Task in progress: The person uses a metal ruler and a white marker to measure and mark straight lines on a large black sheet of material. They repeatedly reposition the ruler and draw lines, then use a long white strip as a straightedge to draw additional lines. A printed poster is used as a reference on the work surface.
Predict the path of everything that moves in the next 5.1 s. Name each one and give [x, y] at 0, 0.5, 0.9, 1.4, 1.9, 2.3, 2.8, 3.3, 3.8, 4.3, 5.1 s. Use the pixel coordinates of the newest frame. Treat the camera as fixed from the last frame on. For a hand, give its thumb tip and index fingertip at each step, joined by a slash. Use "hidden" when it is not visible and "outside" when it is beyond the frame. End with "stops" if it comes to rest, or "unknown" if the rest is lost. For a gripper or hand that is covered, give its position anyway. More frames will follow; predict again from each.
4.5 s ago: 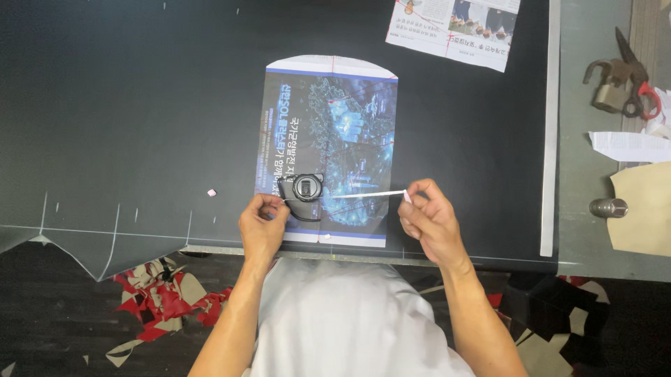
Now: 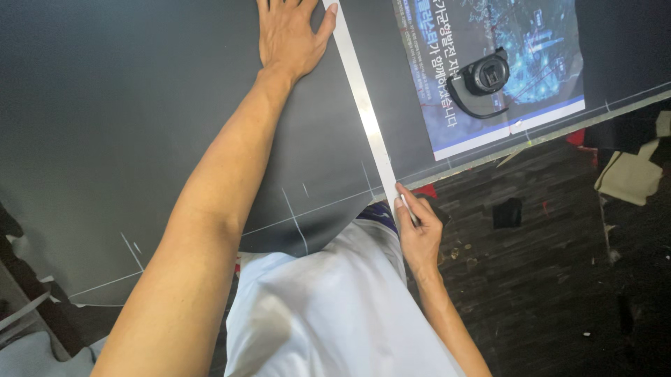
long metal ruler: [367, 115] [361, 91] [360, 92] [364, 102] [358, 79] [341, 40] [348, 49] [353, 88] [258, 115] [254, 117] [254, 122]
white marker pen: [408, 209] [407, 208] [407, 208] [419, 180] [391, 146] outside [368, 70] [426, 202] [331, 246] [312, 230] [309, 227]
right hand: [399, 203]/[401, 184] [398, 203]/[400, 183] [398, 203]/[400, 183] [418, 195]/[424, 170] [399, 157]/[397, 139] outside [384, 90]/[381, 77] [416, 228]/[412, 215] [309, 263]/[320, 240] [292, 245]/[298, 230] [293, 242]/[295, 224]

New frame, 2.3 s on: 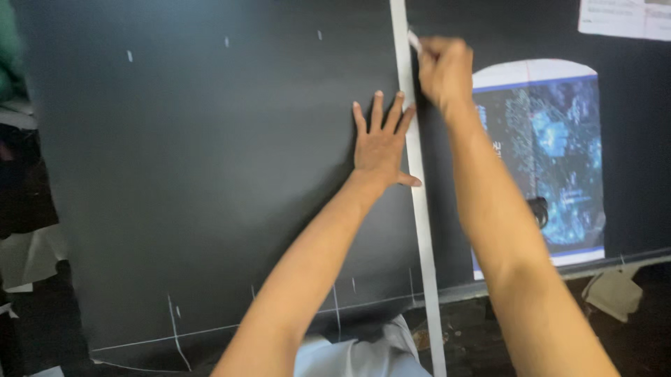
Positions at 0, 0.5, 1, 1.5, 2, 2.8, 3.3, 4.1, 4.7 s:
long metal ruler: [415, 168] [418, 174] [415, 204] [335, 217] [331, 218] [331, 223] [332, 217] [331, 219] [334, 212]
white marker pen: [415, 42] [434, 197] [464, 319] [373, 348] [362, 332] [359, 328] [359, 329] [358, 327] [350, 272]
left hand: [415, 191]/[410, 106] [414, 191]/[412, 107] [416, 185]/[396, 125] [334, 185]/[325, 124] [329, 193]/[323, 127] [330, 192]/[322, 128] [329, 191]/[322, 126] stops
right hand: [426, 55]/[423, 45] [447, 217]/[444, 204] [452, 343]/[448, 328] [348, 360]/[364, 341] [337, 341]/[349, 329] [339, 338]/[348, 324] [339, 337]/[347, 324] [338, 336]/[346, 322] [358, 292]/[360, 273]

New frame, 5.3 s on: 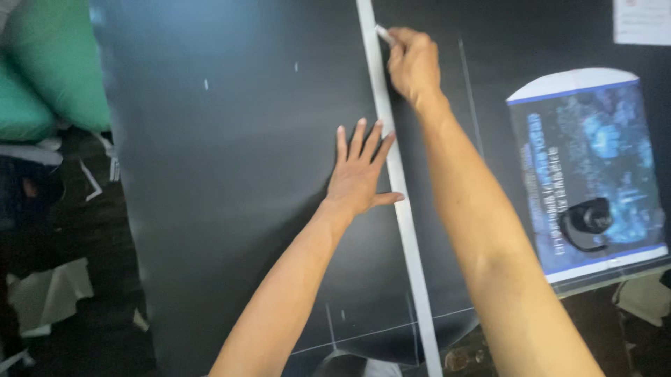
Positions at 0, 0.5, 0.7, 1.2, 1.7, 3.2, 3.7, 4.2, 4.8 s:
long metal ruler: [397, 183] [399, 185] [401, 203] [320, 237] [310, 243] [318, 240] [312, 242] [313, 240] [314, 227]
white marker pen: [386, 36] outside [481, 365] [363, 367] [354, 358] [357, 341] [345, 340] [344, 337] [331, 274]
left hand: [400, 203]/[388, 134] [402, 203]/[390, 135] [395, 197]/[388, 129] [318, 215]/[304, 148] [308, 222]/[291, 147] [310, 221]/[294, 157] [311, 220]/[295, 159] [310, 219]/[296, 159] [311, 221]/[291, 143]
right hand: [396, 47]/[390, 36] outside/[471, 366] outside outside/[351, 374] outside/[341, 359] [355, 373]/[358, 350] [325, 371]/[339, 349] [333, 367]/[338, 346] [347, 298]/[337, 274]

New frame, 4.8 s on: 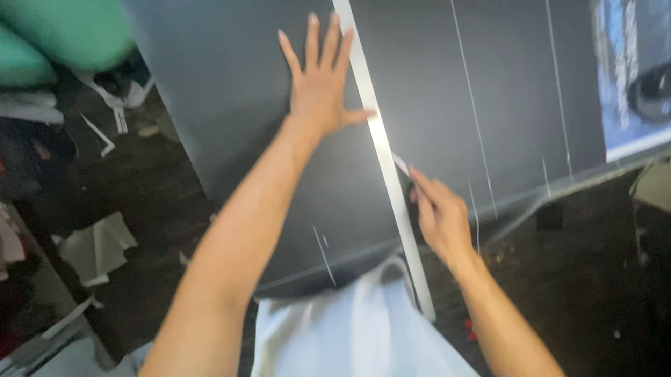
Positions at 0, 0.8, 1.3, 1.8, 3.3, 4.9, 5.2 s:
long metal ruler: [375, 124] [377, 124] [343, 142] [282, 162] [282, 157] [282, 150] [280, 145]
white marker pen: [403, 167] [415, 217] [408, 293] [360, 298] stops
left hand: [371, 118]/[344, 28] [371, 119]/[344, 30] [334, 122]/[305, 39] [264, 128]/[231, 102] [269, 128]/[239, 79] [272, 124]/[245, 55] [272, 131]/[240, 41]
right hand: [421, 187]/[410, 165] [442, 242]/[426, 217] [394, 289]/[390, 282] [342, 292]/[337, 287] [339, 296]/[336, 291] [340, 292]/[337, 286] [342, 295]/[341, 288]

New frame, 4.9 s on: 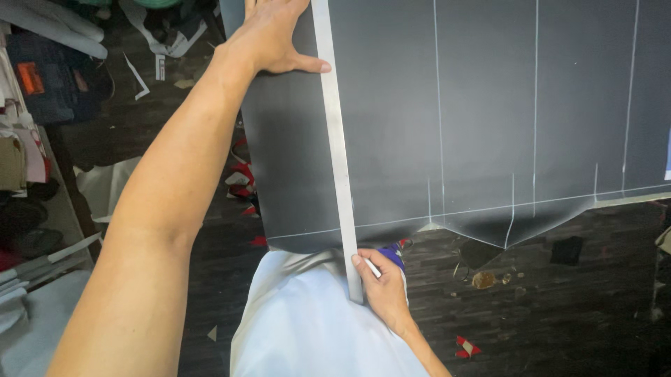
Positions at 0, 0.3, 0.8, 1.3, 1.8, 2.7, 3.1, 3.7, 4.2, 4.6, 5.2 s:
long metal ruler: [331, 96] [332, 89] [331, 86] [329, 81] [332, 89] [423, 124] outside outside outside stops
white marker pen: [371, 267] [370, 269] [406, 175] [339, 63] outside [465, 279] outside outside outside outside outside
blue printed poster pattern: [668, 152] [668, 152] [668, 152] [668, 152] [668, 152] [668, 152] [668, 152] [668, 152] outside outside outside
left hand: [325, 70]/outside [323, 77]/outside [324, 77]/outside [327, 78]/outside [327, 78]/outside [401, 159]/[375, 92] [412, 140]/[385, 109] outside outside outside outside
right hand: [355, 259]/[352, 254] [357, 262]/[356, 256] [405, 188]/[400, 161] [351, 75]/[349, 57] outside [462, 288]/[453, 282] outside outside outside outside outside

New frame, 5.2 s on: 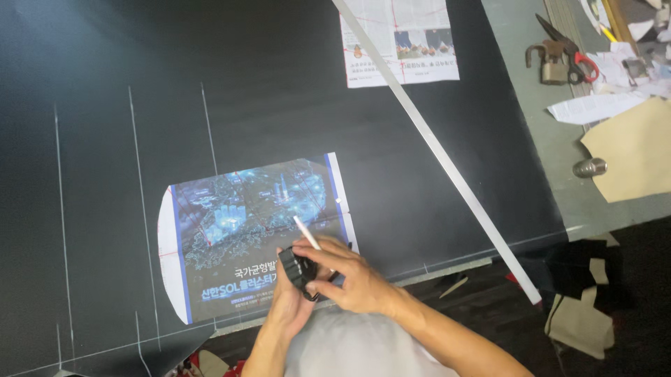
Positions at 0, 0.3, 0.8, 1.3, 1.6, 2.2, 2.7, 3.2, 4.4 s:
white marker pen: [307, 234] [330, 239] [316, 253] [374, 180] [378, 181] [368, 185] [366, 189] [366, 189] [213, 243]
black tape measure: [298, 268] [298, 268] [302, 293] [243, 248] [257, 236] [254, 231] [257, 229] [309, 221] [166, 346]
left hand: [275, 252]/[311, 244] [308, 272]/[296, 260] [319, 294]/[301, 273] [253, 245]/[251, 238] [269, 231]/[264, 228] [266, 230]/[262, 226] [270, 229]/[265, 224] [320, 220]/[313, 217] [156, 341]/[153, 350]
right hand: [316, 286]/[298, 246] [329, 270]/[316, 248] [312, 285]/[309, 274] [367, 206]/[367, 198] [370, 203]/[369, 198] [367, 207]/[364, 200] [365, 207]/[361, 201] [366, 208]/[361, 201] [202, 243]/[206, 248]

